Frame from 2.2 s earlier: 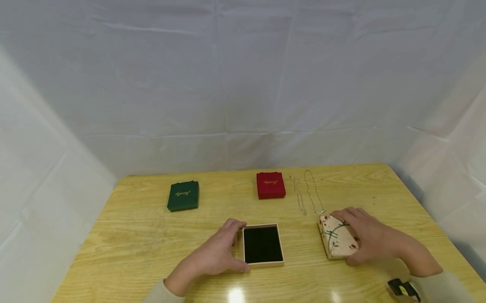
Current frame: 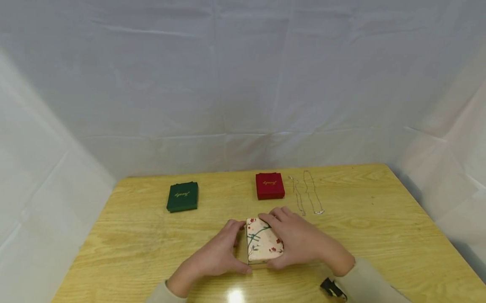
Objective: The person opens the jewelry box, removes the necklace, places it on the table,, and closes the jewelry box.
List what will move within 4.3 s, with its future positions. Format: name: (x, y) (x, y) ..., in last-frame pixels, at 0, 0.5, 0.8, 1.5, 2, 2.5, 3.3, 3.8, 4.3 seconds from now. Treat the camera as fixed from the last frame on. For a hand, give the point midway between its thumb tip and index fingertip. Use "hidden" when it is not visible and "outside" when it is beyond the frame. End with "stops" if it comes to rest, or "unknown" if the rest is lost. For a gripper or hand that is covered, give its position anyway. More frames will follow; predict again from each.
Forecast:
cream box base with black lining: (263, 265) (261, 266) (261, 266) (260, 268) (260, 268) (260, 268) (265, 268) (265, 266) (264, 253)
right hand: (256, 235) (253, 238) (253, 238) (252, 241) (252, 242) (252, 242) (263, 241) (263, 241) (264, 228)

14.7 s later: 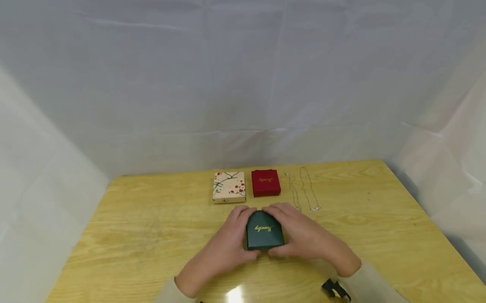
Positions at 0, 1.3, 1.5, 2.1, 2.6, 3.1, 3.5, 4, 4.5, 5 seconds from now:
green jewelry box lid: (264, 229) (267, 227) (266, 228) (266, 227) (266, 227) (267, 227) (268, 226) (275, 227) (291, 230) (309, 233)
green jewelry box base: (265, 247) (267, 246) (266, 247) (264, 247) (263, 248) (263, 248) (263, 248) (253, 231) (259, 234) (260, 240)
black foam necklace pad: hidden hidden hidden hidden hidden hidden hidden (252, 230) (259, 232) (260, 238)
left hand: (252, 227) (252, 226) (252, 226) (250, 225) (249, 225) (249, 224) (248, 224) (250, 226) (247, 229) (245, 237)
right hand: (258, 227) (259, 227) (259, 227) (260, 226) (259, 227) (261, 226) (261, 225) (267, 225) (282, 229) (298, 230)

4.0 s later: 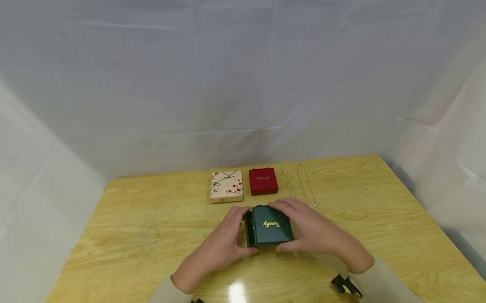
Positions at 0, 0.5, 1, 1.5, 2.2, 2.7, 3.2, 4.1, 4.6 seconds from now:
green jewelry box lid: (272, 225) (288, 227) (306, 230) (320, 234) (333, 238) (339, 242) stops
green jewelry box base: (251, 230) (257, 232) (258, 238) (259, 243) (259, 245) stops
black foam necklace pad: (251, 229) (257, 230) (258, 237) (259, 241) (259, 244) stops
silver necklace with branch pendant: hidden (255, 230) (254, 237) (255, 241) (255, 244) stops
left hand: (248, 225) (245, 228) (243, 235) (245, 240) (244, 245) stops
right hand: (265, 224) (280, 226) (295, 227) (308, 230) (322, 235) (328, 239) (328, 240) (276, 230) (260, 235)

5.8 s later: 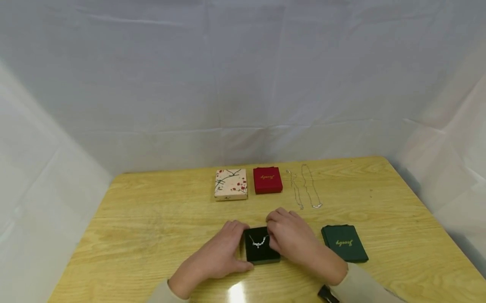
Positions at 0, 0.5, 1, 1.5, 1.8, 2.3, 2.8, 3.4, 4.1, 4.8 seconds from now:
green jewelry box base: (262, 246) (262, 245) (262, 245) (263, 247) (263, 248) (263, 252) (263, 256) stops
black foam necklace pad: (262, 243) (262, 244) (262, 244) (262, 244) (262, 241) (261, 237) (262, 233) stops
left hand: (246, 243) (245, 244) (245, 244) (246, 244) (245, 244) (244, 238) (244, 231) stops
right hand: (265, 232) (266, 235) (264, 234) (264, 230) (264, 226) (264, 219) (265, 216) (264, 218) (256, 237) (254, 238)

